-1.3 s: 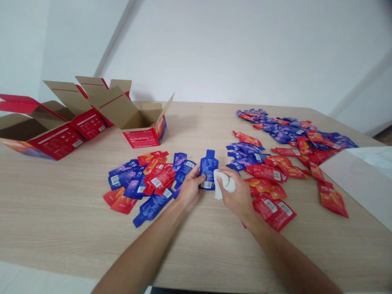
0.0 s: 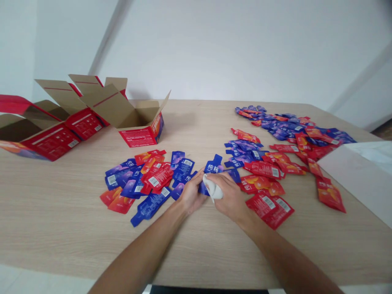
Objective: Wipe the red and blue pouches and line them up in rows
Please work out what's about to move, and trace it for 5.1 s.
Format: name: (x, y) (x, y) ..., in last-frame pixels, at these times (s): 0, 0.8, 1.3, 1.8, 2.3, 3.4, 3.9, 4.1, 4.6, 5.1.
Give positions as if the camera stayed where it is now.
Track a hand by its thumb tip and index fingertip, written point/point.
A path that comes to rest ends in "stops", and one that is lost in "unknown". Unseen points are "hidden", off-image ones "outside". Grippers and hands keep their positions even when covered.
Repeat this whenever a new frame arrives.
white wiping cloth: (213, 188) (217, 187) (227, 179) (216, 184) (215, 185) (211, 193) (212, 192) (221, 178) (219, 183) (209, 191)
blue pouch: (211, 171) (210, 166) (186, 167) (181, 175) stops
blue pouch: (233, 175) (233, 175) (219, 178) (209, 182) (205, 176) (208, 174) (204, 173) (209, 180) (204, 178) (207, 175)
left hand: (206, 171)/(209, 165) (208, 174)/(213, 165) (191, 178)/(194, 166) (208, 184)/(210, 172) (209, 181)/(208, 163) (199, 191)/(208, 161) (204, 174)/(201, 162) (211, 179)/(209, 166) (206, 177)/(202, 165) (201, 169)/(203, 162)
right hand: (218, 190)/(206, 179) (220, 189)/(210, 182) (231, 184)/(226, 179) (220, 188)/(211, 182) (218, 185)/(209, 177) (217, 199)/(201, 189) (218, 197)/(203, 187) (223, 182)/(213, 172) (214, 181)/(214, 173) (216, 196)/(202, 184)

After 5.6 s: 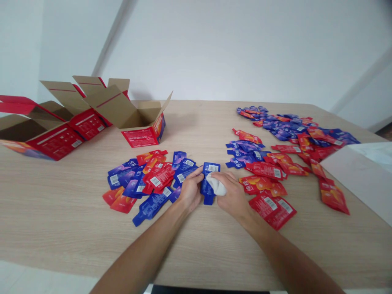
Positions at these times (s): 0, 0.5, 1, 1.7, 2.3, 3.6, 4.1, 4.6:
white wiping cloth: (216, 185) (210, 193) (212, 193) (240, 175) (227, 188) (215, 184) (215, 188) (213, 195)
blue pouch: (209, 179) (205, 175) (201, 170) (172, 170) (178, 174) stops
red pouch: (266, 171) (266, 171) (266, 171) (272, 171) (245, 171) (208, 172) stops
left hand: (207, 175)/(209, 165) (204, 172)/(204, 163) (202, 175)/(202, 160) (189, 174)/(192, 164) (206, 184)/(213, 174) (209, 188)/(211, 161) (207, 194)/(212, 160) (204, 191)/(209, 161)
right hand: (220, 189)/(210, 177) (216, 197)/(201, 186) (218, 198)/(207, 192) (240, 175)/(242, 167) (225, 183)/(227, 172) (218, 187)/(209, 176) (221, 192)/(206, 180) (217, 197)/(201, 187)

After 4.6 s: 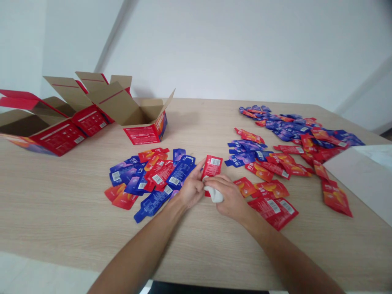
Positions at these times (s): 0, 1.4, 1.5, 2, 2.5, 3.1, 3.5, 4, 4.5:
white wiping cloth: (214, 194) (218, 184) (223, 180) (215, 191) (240, 182) (234, 173) (218, 183) (221, 179) (228, 180)
red pouch: (212, 170) (211, 175) (212, 178) (207, 169) (189, 170) stops
red pouch: (246, 187) (246, 187) (246, 187) (246, 187) (231, 192) (215, 178) (209, 172) (214, 185) (208, 173)
left hand: (205, 189)/(210, 159) (208, 170)/(212, 163) (209, 171)/(214, 164) (204, 166)/(207, 157) (214, 180)/(216, 178) (220, 185)/(217, 183) (206, 171)/(205, 159) (214, 185)/(216, 164) (208, 173)/(203, 160)
right hand: (218, 196)/(202, 186) (225, 189)/(211, 176) (227, 185)/(215, 172) (221, 197)/(207, 187) (243, 182)/(238, 178) (234, 172)/(232, 165) (219, 189)/(209, 176) (223, 184)/(213, 173) (223, 180)/(221, 171)

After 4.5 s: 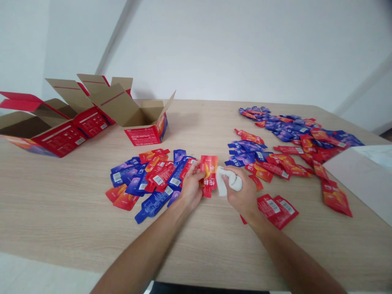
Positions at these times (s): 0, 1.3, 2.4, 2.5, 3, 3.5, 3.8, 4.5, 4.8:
white wiping cloth: (228, 180) (214, 194) (230, 180) (231, 181) (224, 181) (221, 182) (221, 183) (212, 195) (224, 184)
red pouch: (209, 173) (211, 171) (176, 163) (182, 165) stops
red pouch: (256, 183) (256, 183) (256, 183) (256, 183) (207, 177) (210, 178) (210, 178) (210, 174) (206, 175)
left hand: (208, 174)/(203, 161) (206, 169)/(210, 161) (193, 171)/(195, 165) (205, 174)/(204, 173) (211, 171)/(211, 172) (208, 173)/(208, 161) (210, 176)/(209, 162) (203, 166)/(211, 162) (207, 171)/(205, 165)
right hand: (224, 181)/(222, 172) (220, 198)/(206, 189) (229, 181)/(225, 175) (232, 182)/(227, 176) (224, 180)/(219, 172) (225, 187)/(213, 174) (226, 187)/(214, 175) (218, 199)/(203, 191) (222, 186)/(217, 176)

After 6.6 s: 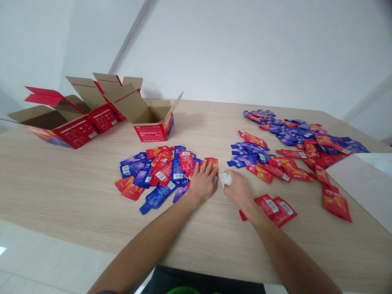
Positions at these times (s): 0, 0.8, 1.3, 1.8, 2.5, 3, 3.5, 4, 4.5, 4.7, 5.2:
white wiping cloth: (225, 180) (246, 174) (281, 169) (259, 170) (232, 169) (221, 179) (222, 186) stops
red pouch: (209, 166) (183, 170) stops
red pouch: (265, 207) (265, 207) (262, 184) (239, 168) (218, 166) (217, 171) (215, 167) (213, 168) (215, 169) (216, 170) (217, 171)
red pouch: (284, 212) (284, 212) (274, 192) (257, 182) (239, 195) stops
blue pouch: (238, 163) (238, 163) (238, 163) (228, 156) (214, 154) stops
left hand: (219, 179)/(222, 170) (224, 188)/(228, 185) (267, 201)/(262, 180) (243, 178)/(238, 161) (216, 167)/(219, 166) (217, 186)/(216, 161) (214, 185)/(213, 156) (213, 185)/(212, 158) (214, 186)/(214, 159) (215, 187)/(216, 160) (215, 191)/(218, 163)
right hand: (228, 183)/(222, 177) (247, 173)/(244, 168) (281, 163)/(283, 160) (255, 166)/(255, 159) (231, 167)/(229, 163) (224, 183)/(216, 171) (228, 192)/(214, 179) (227, 198)/(210, 185) (228, 192)/(214, 179) stops

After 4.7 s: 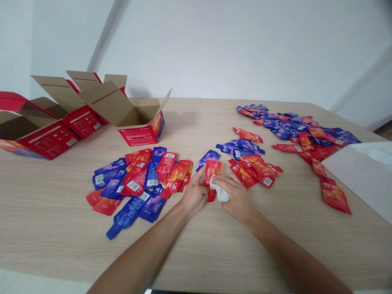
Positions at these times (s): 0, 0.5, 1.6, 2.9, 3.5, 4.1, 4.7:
white wiping cloth: (220, 190) (219, 192) (228, 188) (228, 181) (217, 196) (224, 186) (226, 183)
red pouch: (213, 175) (215, 176) (211, 183) (217, 186) (195, 165) (173, 170) (173, 170)
blue pouch: (209, 158) (209, 158) (209, 158) (209, 158) (209, 158) (210, 160) (208, 171)
left hand: (213, 194)/(212, 162) (213, 197)/(215, 166) (211, 178)/(207, 165) (215, 188)/(215, 168) (198, 176)/(196, 155) (216, 181)/(217, 170) (207, 177)/(212, 171)
right hand: (225, 196)/(209, 183) (225, 197)/(209, 186) (223, 185)/(220, 177) (228, 186)/(221, 174) (222, 202)/(207, 193) (229, 190)/(220, 184) (229, 188)/(220, 180)

